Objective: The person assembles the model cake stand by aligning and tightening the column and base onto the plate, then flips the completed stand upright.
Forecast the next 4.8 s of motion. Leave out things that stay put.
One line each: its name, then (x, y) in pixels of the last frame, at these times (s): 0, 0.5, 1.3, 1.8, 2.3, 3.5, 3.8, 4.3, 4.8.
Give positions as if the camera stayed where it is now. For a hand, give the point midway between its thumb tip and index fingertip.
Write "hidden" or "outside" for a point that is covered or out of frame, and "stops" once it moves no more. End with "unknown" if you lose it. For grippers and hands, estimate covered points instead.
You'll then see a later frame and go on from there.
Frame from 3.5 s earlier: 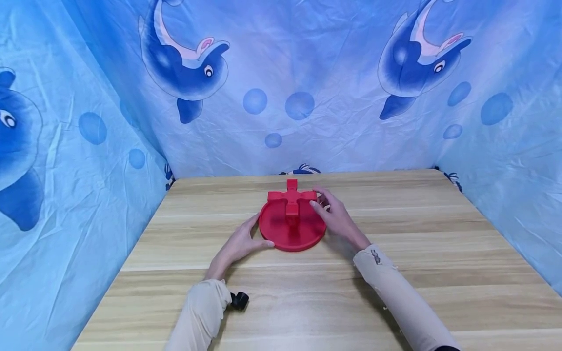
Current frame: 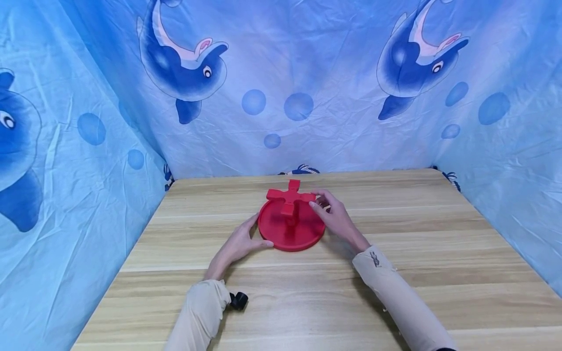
red round cake stand plate: (292, 229) (291, 229) (291, 229) (292, 229) (292, 228) (293, 223) (294, 218) (299, 206) (307, 207)
red cross-shaped base with column: (292, 196) (291, 196) (292, 196) (292, 196) (291, 196) (292, 190) (293, 181) (296, 173) hidden
left hand: (264, 227) (263, 227) (263, 227) (262, 227) (262, 229) (262, 224) (261, 218) (264, 210) (269, 205)
right hand: (306, 200) (306, 203) (306, 205) (309, 203) (315, 222) (315, 223) (319, 217) (326, 201) (333, 197)

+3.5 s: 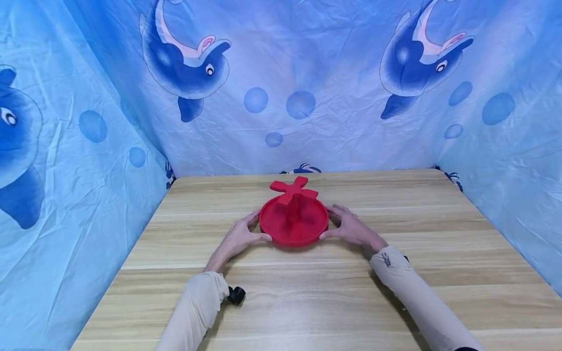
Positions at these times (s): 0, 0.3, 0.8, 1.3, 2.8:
red round cake stand plate: (294, 222) (296, 217) (301, 205) (309, 206) (309, 212)
red cross-shaped base with column: (293, 189) (295, 180) (298, 172) hidden (309, 247)
left hand: (263, 223) (262, 216) (266, 209) (270, 204) (273, 206)
right hand: (317, 222) (320, 216) (328, 200) (335, 196) (337, 203)

